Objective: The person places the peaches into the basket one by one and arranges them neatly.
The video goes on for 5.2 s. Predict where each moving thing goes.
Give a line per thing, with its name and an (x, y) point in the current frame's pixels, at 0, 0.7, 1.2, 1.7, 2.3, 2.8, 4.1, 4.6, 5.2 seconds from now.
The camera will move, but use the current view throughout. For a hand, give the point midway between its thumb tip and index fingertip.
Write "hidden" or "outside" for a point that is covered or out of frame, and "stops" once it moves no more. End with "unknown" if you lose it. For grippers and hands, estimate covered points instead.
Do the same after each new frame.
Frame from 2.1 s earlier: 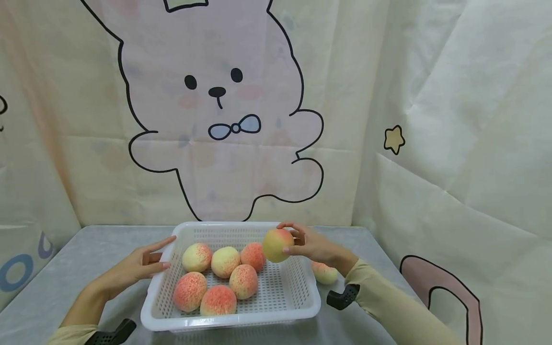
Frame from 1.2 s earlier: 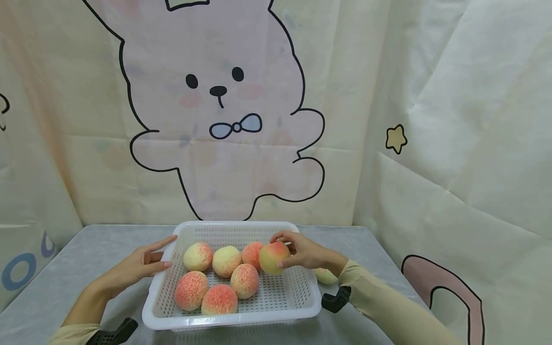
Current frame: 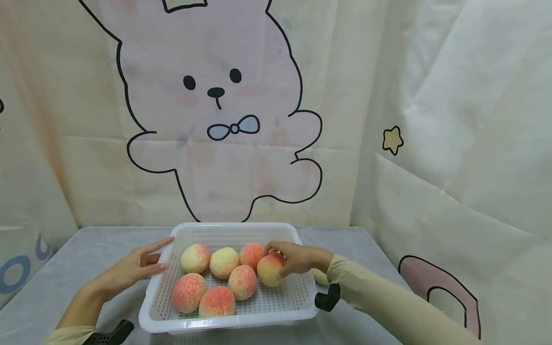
right hand: (274, 270) (267, 258) (278, 243) (301, 230) (324, 236) (333, 246) (333, 252) (331, 257) (328, 265)

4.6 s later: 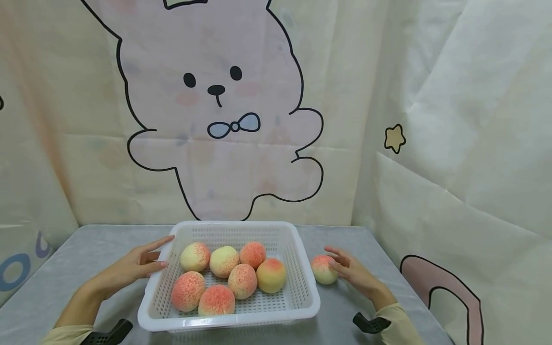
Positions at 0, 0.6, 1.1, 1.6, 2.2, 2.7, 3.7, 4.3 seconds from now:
speckled pink and cream peach: (324, 269) (324, 270) (325, 264) (331, 252) (328, 247) (307, 252) (265, 286) (262, 294)
right hand: (332, 257) (328, 264) (328, 260) (335, 248) (333, 243) (312, 248) (264, 286) (260, 296)

